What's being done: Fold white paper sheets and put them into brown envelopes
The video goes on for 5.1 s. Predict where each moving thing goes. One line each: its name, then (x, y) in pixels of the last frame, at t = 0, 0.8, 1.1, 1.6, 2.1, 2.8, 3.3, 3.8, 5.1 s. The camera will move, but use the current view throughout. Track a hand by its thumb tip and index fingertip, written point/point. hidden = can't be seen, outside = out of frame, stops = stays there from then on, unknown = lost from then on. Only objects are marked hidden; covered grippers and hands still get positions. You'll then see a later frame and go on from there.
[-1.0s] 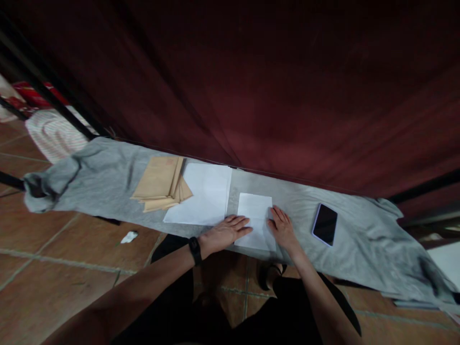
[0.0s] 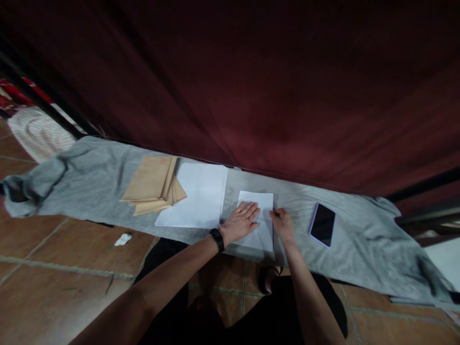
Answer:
folded white paper sheet: (257, 221) (255, 220) (256, 220) (254, 220) (254, 221) (253, 219) (255, 213) (255, 208) (255, 205)
left hand: (258, 225)/(260, 211) (246, 215)/(245, 200) (252, 217)/(252, 202) (247, 228)/(246, 211) (243, 246)/(248, 229) (236, 241)/(247, 233) (237, 220)/(237, 222) (242, 203)/(240, 207) (243, 196)/(241, 193)
right hand: (272, 212)/(271, 214) (272, 213)/(271, 215) (272, 213)/(271, 210) (261, 220)/(263, 207) (265, 223)/(266, 210) (259, 254)/(255, 232) (270, 229)/(266, 231) (271, 216)/(271, 219) (256, 214)/(260, 202)

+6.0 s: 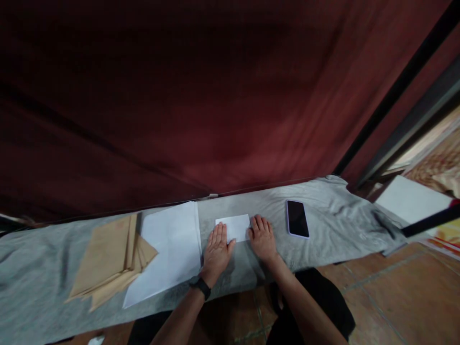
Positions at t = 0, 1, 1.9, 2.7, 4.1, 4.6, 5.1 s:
folded white paper sheet: (234, 229) (225, 213) (236, 231) stops
left hand: (232, 241)/(226, 227) (222, 220)/(229, 218) (237, 240)/(232, 226) (227, 238)/(223, 224) (230, 257)/(224, 240) (237, 244)/(235, 228) (233, 244)/(231, 229)
right hand: (251, 230)/(251, 219) (249, 221)/(246, 223) (250, 228)/(249, 219) (243, 234)/(245, 220) (245, 246)/(248, 228) (245, 244)/(248, 229) (239, 240)/(236, 227)

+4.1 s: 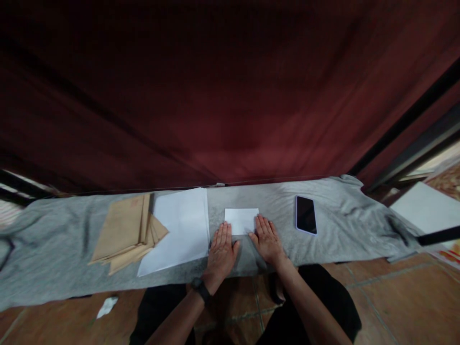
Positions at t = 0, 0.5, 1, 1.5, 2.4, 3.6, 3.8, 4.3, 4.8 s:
folded white paper sheet: (241, 221) (242, 221) (242, 219) (241, 221) (242, 219) (241, 238) stops
left hand: (236, 244)/(231, 227) (244, 232)/(243, 217) (240, 232)/(238, 218) (231, 232)/(231, 217) (232, 213)/(235, 212) (234, 249)/(239, 230) (242, 244)/(245, 227) (234, 248)/(232, 229) (230, 273)/(232, 250)
right hand: (251, 235)/(255, 219) (252, 233)/(256, 219) (246, 228)/(244, 216) (249, 228)/(253, 215) (260, 224)/(262, 211) (249, 246)/(253, 230) (249, 246)/(254, 230) (254, 246)/(260, 231) (233, 260)/(233, 243)

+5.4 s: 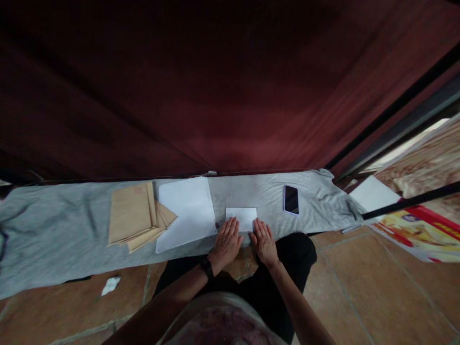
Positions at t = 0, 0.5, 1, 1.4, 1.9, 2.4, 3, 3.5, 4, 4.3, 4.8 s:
left hand: (241, 237)/(240, 222) (242, 232)/(239, 216) (236, 234)/(238, 218) (239, 234)/(239, 219) (238, 232)/(239, 218) (234, 225)/(236, 211) (233, 228)/(232, 214) (237, 238)/(238, 222) (237, 246)/(236, 227) (236, 247)/(236, 228) (230, 248)/(236, 227)
right hand: (252, 236)/(254, 222) (252, 236)/(254, 223) (243, 235)/(241, 222) (245, 234)/(245, 221) (247, 226)/(247, 215) (240, 222)/(241, 211) (256, 221)/(258, 211) (251, 225)/(253, 213) (244, 237)/(245, 223) (252, 235)/(252, 222) (246, 214)/(242, 206)

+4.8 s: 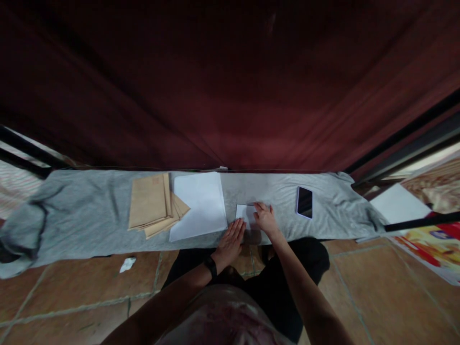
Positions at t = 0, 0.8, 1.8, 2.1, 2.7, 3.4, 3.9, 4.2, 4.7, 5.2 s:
left hand: (239, 244)/(247, 225) (249, 240)/(252, 223) (250, 224)/(249, 210) (250, 224)/(249, 209) (251, 226)/(248, 210) (245, 244)/(245, 227) (243, 245)/(244, 227) (236, 240)/(236, 222) (151, 211)/(128, 208) (135, 206)/(132, 211)
right hand: (257, 212)/(252, 204) (261, 223)/(254, 218) (253, 218)/(252, 208) (259, 217)/(262, 206) (265, 220)/(269, 209) (250, 219)/(249, 207) (247, 219)/(247, 208) (253, 221)/(254, 209) stops

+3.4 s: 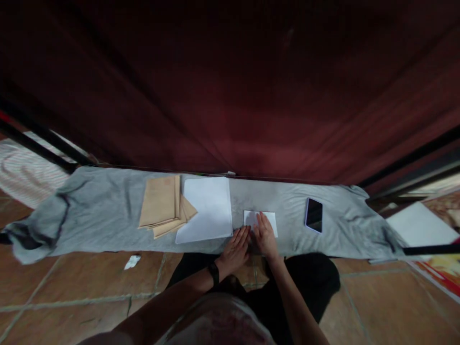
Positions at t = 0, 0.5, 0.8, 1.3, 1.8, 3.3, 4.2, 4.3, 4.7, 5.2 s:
brown envelope: (158, 200) (158, 200) (158, 200) (158, 201) (160, 203) (230, 222) (232, 236) (231, 237) (230, 237) (232, 240)
left hand: (250, 253)/(251, 235) (249, 254)/(250, 235) (242, 248)/(243, 230) (162, 211)/(141, 206) (148, 205)/(145, 209) (234, 234)/(230, 235) (237, 255)/(248, 227) (237, 254)/(249, 230) (236, 252)/(244, 223) (236, 254)/(249, 228)
right hand: (257, 228)/(257, 215) (254, 227)/(254, 215) (259, 230)/(261, 217) (260, 231)/(261, 218) (259, 230)/(262, 218) (249, 234)/(246, 232) (253, 242)/(249, 239) (253, 241)/(252, 238) (261, 239)/(255, 236) (263, 247)/(254, 246)

